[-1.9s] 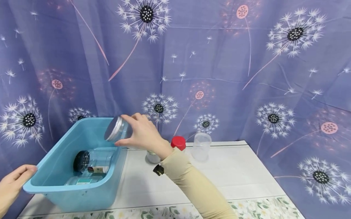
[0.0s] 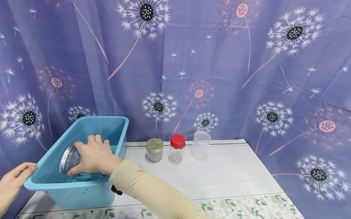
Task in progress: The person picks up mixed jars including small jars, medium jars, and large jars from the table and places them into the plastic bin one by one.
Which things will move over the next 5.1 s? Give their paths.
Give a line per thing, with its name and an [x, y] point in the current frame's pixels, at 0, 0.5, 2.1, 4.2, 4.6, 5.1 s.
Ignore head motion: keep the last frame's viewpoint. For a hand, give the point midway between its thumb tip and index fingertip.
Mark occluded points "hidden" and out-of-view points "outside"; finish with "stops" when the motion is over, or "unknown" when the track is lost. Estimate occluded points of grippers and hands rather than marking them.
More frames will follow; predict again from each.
clear jar with silver lid: [76, 161] [79, 163] [97, 168] stops
right hand: [71, 160] [74, 162] [112, 146] [211, 133] [211, 138] [208, 142]

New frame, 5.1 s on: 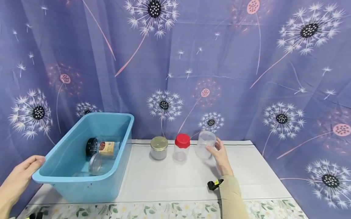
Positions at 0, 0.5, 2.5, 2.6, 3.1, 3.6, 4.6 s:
translucent jar with clear lid: [206, 145] [206, 145] [207, 133] [206, 133] [199, 134] [184, 137] [120, 134]
right hand: [213, 142] [211, 142] [212, 131] [210, 131] [203, 130] [186, 133] [122, 134]

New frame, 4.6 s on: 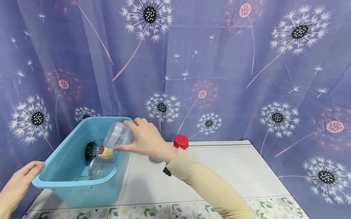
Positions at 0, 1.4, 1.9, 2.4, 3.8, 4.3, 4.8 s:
translucent jar with clear lid: [118, 137] [91, 140] [95, 141] [97, 148] [94, 148] stops
right hand: [121, 136] [87, 140] [90, 139] [98, 135] [177, 128] [189, 135] [191, 143]

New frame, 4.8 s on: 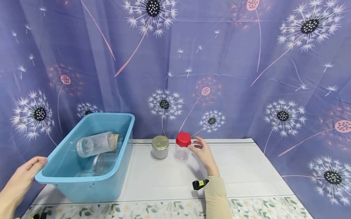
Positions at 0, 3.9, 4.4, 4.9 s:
clear jar with red lid: [183, 146] [171, 136] [144, 128] [113, 127]
right hand: [193, 141] [172, 134] [144, 127] [115, 127]

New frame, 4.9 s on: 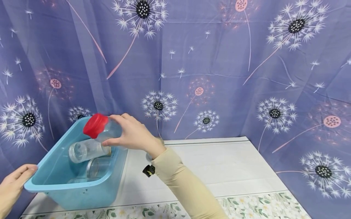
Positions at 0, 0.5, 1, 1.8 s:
clear jar with red lid: [105, 130] [80, 142] [73, 155] [73, 164]
right hand: [107, 130] [83, 141] [74, 155] [72, 165]

